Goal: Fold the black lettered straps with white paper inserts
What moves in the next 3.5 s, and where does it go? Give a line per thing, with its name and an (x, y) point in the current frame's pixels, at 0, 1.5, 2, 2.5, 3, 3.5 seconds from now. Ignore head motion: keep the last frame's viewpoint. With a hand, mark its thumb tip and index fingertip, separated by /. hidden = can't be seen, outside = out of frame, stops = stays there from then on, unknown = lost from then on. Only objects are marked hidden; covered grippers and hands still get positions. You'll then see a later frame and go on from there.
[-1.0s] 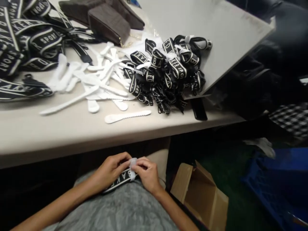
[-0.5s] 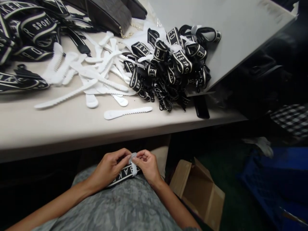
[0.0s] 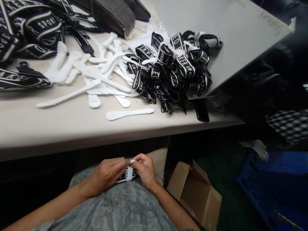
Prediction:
folded black lettered strap with white paper tie: (127, 173) hidden hidden (191, 109) hidden hidden

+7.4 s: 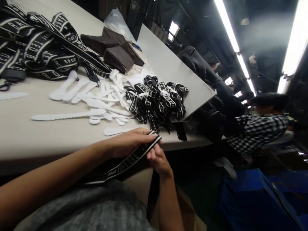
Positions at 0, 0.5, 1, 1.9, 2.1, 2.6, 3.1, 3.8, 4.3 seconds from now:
black lettered strap: (132, 158) (143, 136) (148, 135) (157, 134) (155, 131) (156, 131) (145, 145) (151, 152) (149, 156)
left hand: (159, 136)/(162, 145) (154, 116)/(161, 115) (155, 138)/(165, 137) (175, 120)/(180, 118) (174, 115)/(180, 114) (178, 112)/(183, 110) (171, 121)/(175, 129) (145, 198)/(134, 207) (140, 162)/(142, 133)
right hand: (151, 153)/(145, 151) (133, 153)/(131, 150) (150, 152)/(148, 149) (153, 160)/(151, 157) (144, 154)/(148, 149) (136, 168)/(139, 151) (122, 177)/(117, 168) (157, 134)/(156, 130) (156, 134)/(157, 131)

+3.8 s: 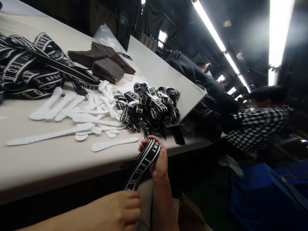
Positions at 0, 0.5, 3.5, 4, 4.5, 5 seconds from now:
black lettered strap: (143, 165) (138, 172) outside (43, 112) (104, 117) (130, 132)
white serrated paper tie: hidden hidden (42, 132) (116, 110) (125, 127) (141, 134)
left hand: (138, 222)/outside (129, 180)/(128, 147) outside (47, 117)/(55, 116) (98, 132)/(105, 132) (127, 142)/(128, 139)
right hand: (149, 143)/(148, 139) (144, 146)/(144, 142) (37, 134)/(47, 139) (119, 79)/(123, 83) (126, 119)/(127, 121) (138, 131)/(136, 133)

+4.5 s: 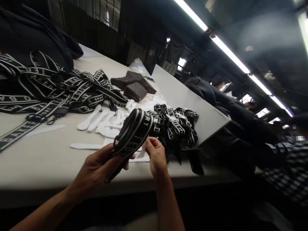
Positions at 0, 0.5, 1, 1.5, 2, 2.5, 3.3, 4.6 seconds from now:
black lettered strap: (130, 138) (148, 153) (137, 171) (128, 176) (125, 176) (122, 175) (119, 178) (129, 172)
white serrated paper tie: (143, 148) (157, 157) (150, 179) (132, 189) (121, 183) (119, 170) (119, 167) (126, 172)
left hand: (124, 152)/(128, 151) (144, 164)/(145, 160) (136, 174)/(136, 168) (123, 185)/(126, 180) (118, 186)/(125, 178) (115, 173)/(121, 173) (115, 170)/(121, 166) (122, 172)/(124, 174)
right hand: (146, 140)/(146, 141) (155, 153)/(152, 154) (146, 175)/(142, 176) (128, 194)/(132, 185) (131, 182)/(120, 180) (121, 171)/(118, 170) (121, 169)/(122, 165) (127, 173)/(124, 181)

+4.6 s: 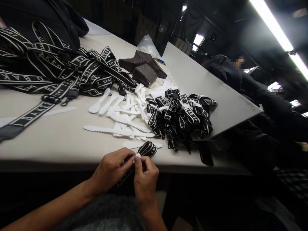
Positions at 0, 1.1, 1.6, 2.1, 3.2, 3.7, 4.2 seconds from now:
black lettered strap: (140, 157) (132, 165) (160, 152) (212, 96) hidden hidden hidden
white serrated paper tie: (137, 157) (132, 162) (160, 145) (211, 87) hidden hidden hidden
black lettered strap: hidden hidden hidden hidden outside (208, 51) (272, 189)
left hand: (133, 156)/(134, 158) (128, 160)/(126, 167) unknown
right hand: (137, 158)/(135, 165) (139, 161)/(136, 171) (169, 146)/(159, 147) (210, 87)/(212, 93) unknown

